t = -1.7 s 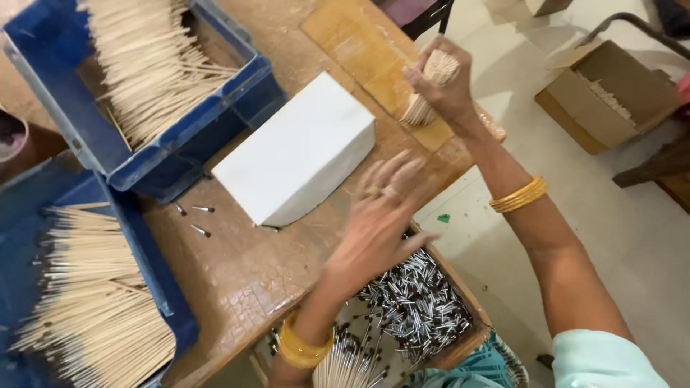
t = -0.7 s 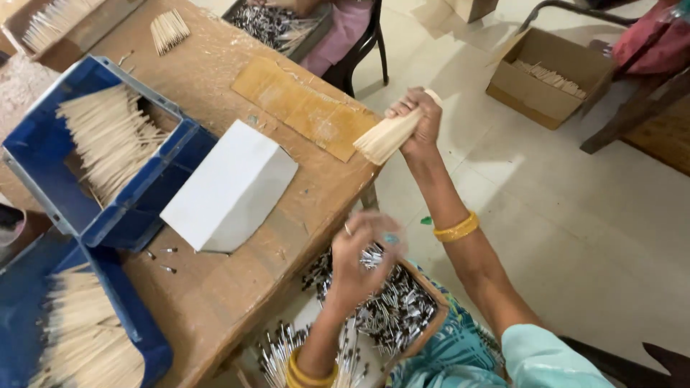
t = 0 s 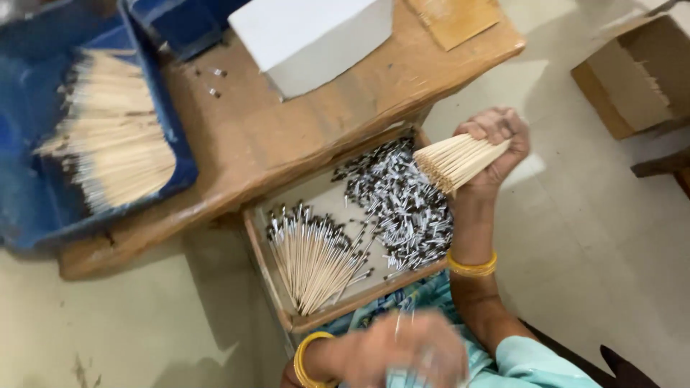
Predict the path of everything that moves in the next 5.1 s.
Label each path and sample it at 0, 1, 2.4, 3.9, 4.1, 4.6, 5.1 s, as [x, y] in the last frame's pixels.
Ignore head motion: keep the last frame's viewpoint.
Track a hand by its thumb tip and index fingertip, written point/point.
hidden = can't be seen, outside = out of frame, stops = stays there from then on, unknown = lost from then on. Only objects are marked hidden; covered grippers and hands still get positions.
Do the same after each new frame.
bundle of wooden brush handles: [464, 158] [330, 267] [317, 269] [330, 281] [306, 280] [307, 271] [315, 271]
left hand: [437, 373]/[442, 345] [345, 280]/[340, 266] [339, 277]/[342, 268] [336, 280]/[319, 267] [321, 286]/[312, 272] [325, 276]/[314, 262] [340, 278]/[340, 273]
right hand: [510, 116]/[509, 130] [360, 212]/[342, 204] [354, 221]/[355, 224] [344, 224]/[344, 228] [366, 225]/[356, 216] [347, 215]/[344, 213] [345, 220]/[340, 223]

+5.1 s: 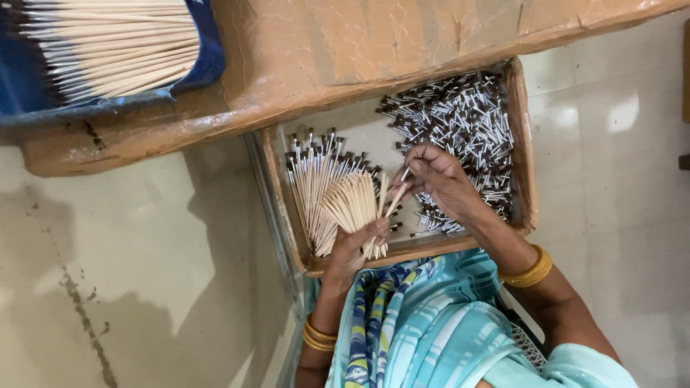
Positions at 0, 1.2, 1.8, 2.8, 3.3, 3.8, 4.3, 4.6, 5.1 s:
bundle of wooden brush handles: [355, 209] [354, 216] [364, 221] [342, 213] [347, 210] [366, 217] [337, 212] [339, 203] [352, 199]
left hand: [385, 224]/[383, 217] [379, 229]/[381, 222] [377, 227]/[362, 210] [361, 224]/[351, 209] [372, 218]/[379, 217] [383, 217]/[376, 207] [356, 225]/[347, 214] [363, 216]/[348, 190] [378, 209]/[381, 202]
right hand: [417, 161]/[407, 163] [414, 189]/[412, 188] [398, 137]/[399, 128] [397, 126]/[394, 115] [413, 152]/[410, 156] [404, 174]/[406, 177] [416, 125]/[410, 112] [426, 110]/[418, 100] [415, 156]/[410, 157]

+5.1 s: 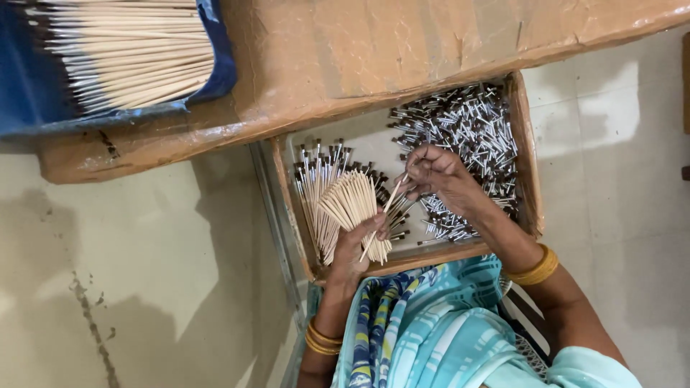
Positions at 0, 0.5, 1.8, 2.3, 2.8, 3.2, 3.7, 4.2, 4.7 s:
bundle of wooden brush handles: [354, 208] [360, 213] [349, 204] [386, 228] [344, 215] [336, 207] [351, 218] [343, 221] [336, 227]
left hand: [378, 218]/[382, 211] [384, 224]/[385, 218] [374, 213]/[374, 204] [391, 231]/[377, 211] [365, 226]/[356, 216] [363, 216]/[360, 215] [367, 217]/[353, 198] [363, 225]/[364, 214] [353, 235]/[345, 221]
right hand: [415, 167]/[410, 167] [412, 181]/[411, 180] [406, 158]/[405, 163] [398, 177]/[399, 182] [406, 134]/[403, 135] [392, 156]/[389, 160] [388, 173]/[387, 177] [389, 186]/[389, 189] [408, 139]/[400, 126]

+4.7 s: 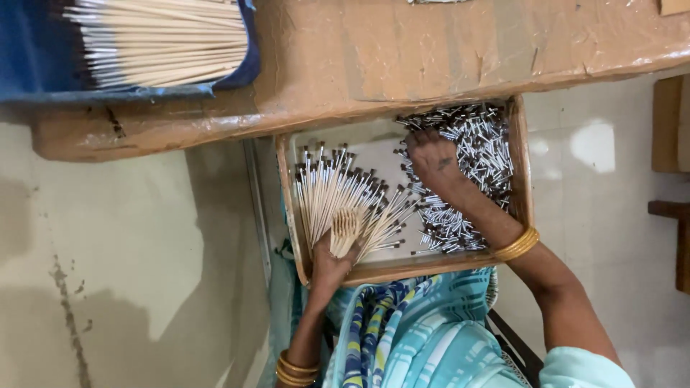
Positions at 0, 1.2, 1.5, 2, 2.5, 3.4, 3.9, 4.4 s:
bundle of wooden brush handles: [344, 232] [364, 229] [367, 228] [352, 233] [362, 220] [366, 228] [361, 234] [365, 221]
left hand: [361, 241]/[353, 227] [389, 241]/[389, 233] [393, 243]/[392, 239] [372, 241]/[363, 229] [387, 229]/[386, 223] [394, 239]/[394, 235] [378, 243]/[369, 225] [390, 232]/[381, 217]
right hand: [421, 151]/[414, 137] [428, 189]/[424, 194] [422, 206]/[420, 208] [429, 158]/[418, 141] [425, 178]/[422, 178] [420, 201]/[422, 200] [427, 165]/[422, 151] [433, 151]/[436, 146]

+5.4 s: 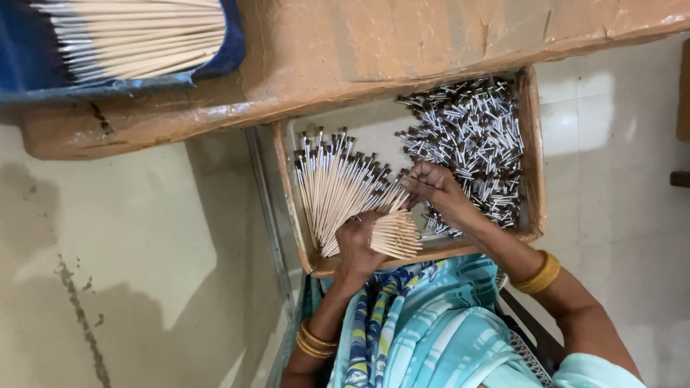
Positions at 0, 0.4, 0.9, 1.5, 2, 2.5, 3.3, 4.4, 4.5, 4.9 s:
bundle of wooden brush handles: [392, 234] [354, 215] [352, 209] [349, 206] [373, 211] [340, 213] [362, 201] [346, 204] [351, 204] [360, 211]
left hand: [398, 234]/[386, 215] [370, 223]/[361, 210] [367, 219]/[355, 206] [378, 215]/[373, 207] [390, 216]/[380, 204] [362, 222]/[359, 215] [385, 213]/[377, 203] [372, 211]/[371, 205] [373, 214]/[378, 212] [381, 219]/[376, 205]
right hand: [406, 182]/[408, 185] [429, 149]/[415, 138] [426, 148]/[412, 136] [419, 148]/[414, 141] [410, 176]/[410, 180] [407, 150]/[398, 138] [407, 176]/[408, 178] [415, 154]/[411, 155] [413, 160]/[410, 162] [401, 175]/[402, 179]

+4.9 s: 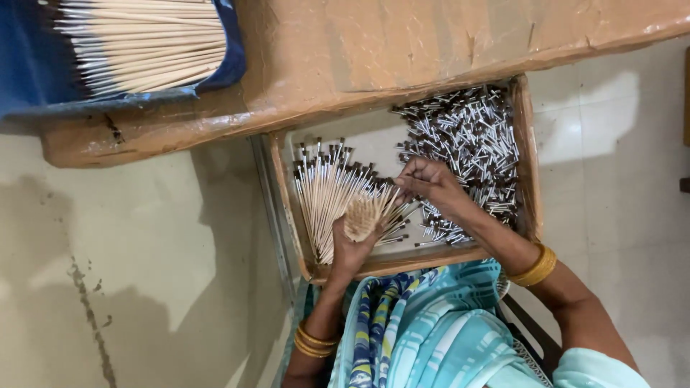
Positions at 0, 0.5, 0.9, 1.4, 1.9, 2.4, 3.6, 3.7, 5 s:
bundle of wooden brush handles: [361, 217] [332, 219] [332, 214] [348, 213] [359, 222] [340, 209] [341, 214] [341, 214] [368, 221]
left hand: [381, 224]/[376, 210] [351, 231]/[345, 219] [358, 221]/[356, 211] [374, 224]/[375, 216] [367, 231]/[362, 212] [362, 218]/[352, 201] [363, 223]/[355, 215] [364, 221]/[357, 213] [378, 222]/[360, 209]
right hand: [400, 181]/[401, 184] [399, 132]/[391, 116] [394, 157]/[392, 159] [406, 174]/[403, 178] [423, 136]/[405, 119] [405, 135]/[405, 133] [410, 123]/[410, 117] [404, 123]/[405, 119] [396, 185]/[397, 189]

